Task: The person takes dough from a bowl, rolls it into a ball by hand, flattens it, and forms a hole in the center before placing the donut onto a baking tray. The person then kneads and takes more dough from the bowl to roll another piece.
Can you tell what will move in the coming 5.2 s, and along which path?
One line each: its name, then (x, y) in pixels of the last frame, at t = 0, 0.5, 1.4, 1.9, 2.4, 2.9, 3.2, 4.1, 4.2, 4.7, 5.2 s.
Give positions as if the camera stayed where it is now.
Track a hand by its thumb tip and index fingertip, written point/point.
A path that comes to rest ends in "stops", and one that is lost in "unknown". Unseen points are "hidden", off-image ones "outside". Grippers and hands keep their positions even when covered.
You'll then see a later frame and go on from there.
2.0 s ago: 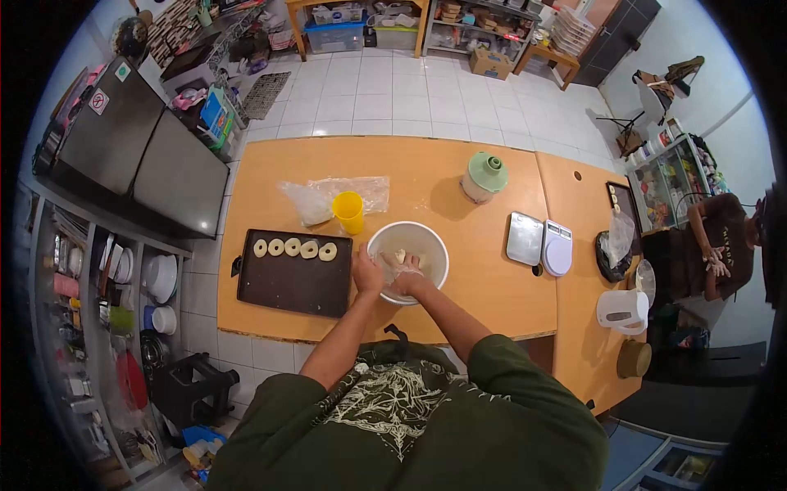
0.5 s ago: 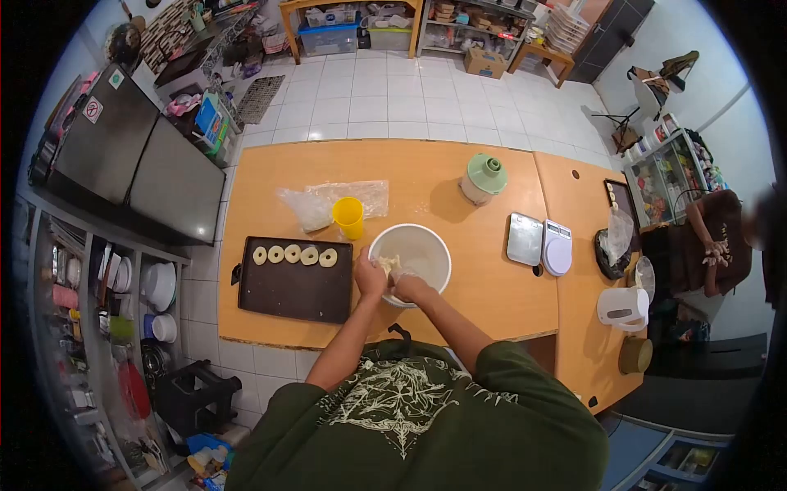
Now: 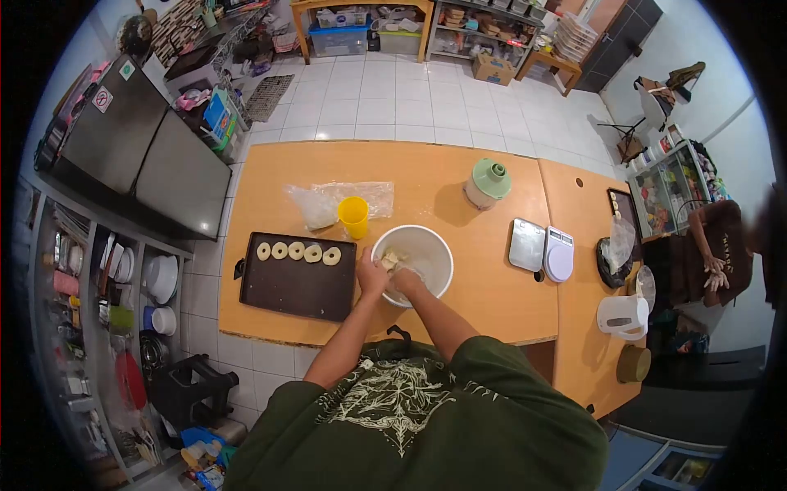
large lump of dough: (391, 260) (393, 269) (396, 276) (403, 287) (407, 291) (400, 283) (404, 277) (401, 282) (399, 282) (405, 281) (398, 292)
right hand: (388, 279)/(393, 274) (398, 247)/(399, 245) (398, 283)/(408, 279) (388, 266)/(387, 261) (416, 287)/(416, 281) (391, 270)/(399, 268) (401, 251)/(400, 245) (407, 284)/(409, 279) (403, 282)/(406, 277) (413, 269)/(412, 263) (404, 297)/(409, 292)

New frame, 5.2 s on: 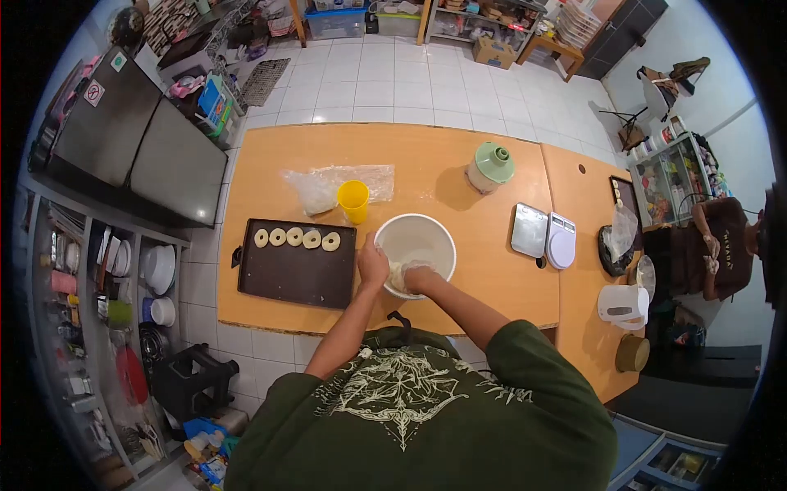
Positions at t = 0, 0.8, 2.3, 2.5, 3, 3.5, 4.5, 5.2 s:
large lump of dough: (400, 277) (400, 273) (405, 251) (404, 258) (404, 255) stops
right hand: (406, 283)/(410, 277) (406, 244)/(400, 249) (404, 247)/(408, 248) (402, 260)/(402, 252) (411, 249)/(412, 245) (405, 263)/(407, 248) (405, 269)/(402, 243) (404, 269)/(405, 267)

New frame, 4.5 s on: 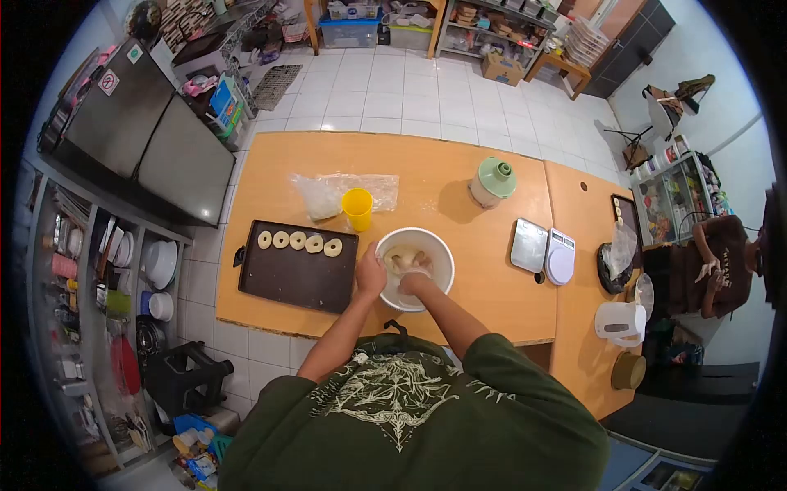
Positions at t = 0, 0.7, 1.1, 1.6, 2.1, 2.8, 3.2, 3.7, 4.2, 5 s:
right hand: (405, 278)/(403, 252) (404, 278)/(405, 276) (402, 269)/(399, 256) (407, 271)/(411, 258) (406, 268)/(408, 271) (409, 267)/(408, 262) stops

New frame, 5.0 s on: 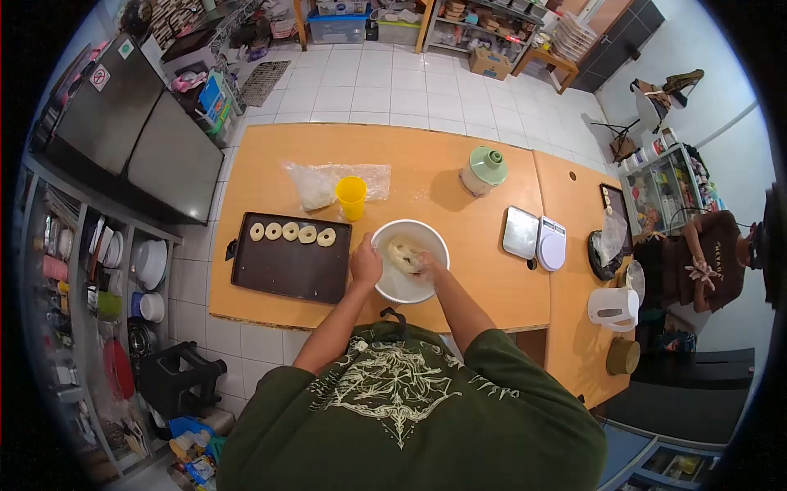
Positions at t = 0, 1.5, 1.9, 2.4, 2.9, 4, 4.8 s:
large lump of dough: (403, 255) (404, 250) (410, 250) (413, 251) (414, 253) hidden (401, 277)
small piece of dough: hidden hidden hidden hidden (414, 269) (410, 259) (429, 242)
left hand: (374, 245)/(372, 233) (402, 257)/(403, 249) (395, 259)/(402, 242) (396, 268)/(406, 239) (401, 261)/(405, 243) (414, 236)/(415, 231) (417, 228)/(428, 202)
right hand: (406, 253)/(404, 252) (400, 263)/(401, 246) (401, 260)/(403, 250) (404, 269)/(406, 261) (411, 276)/(415, 276) (428, 224)/(419, 223) (430, 222)/(440, 202)

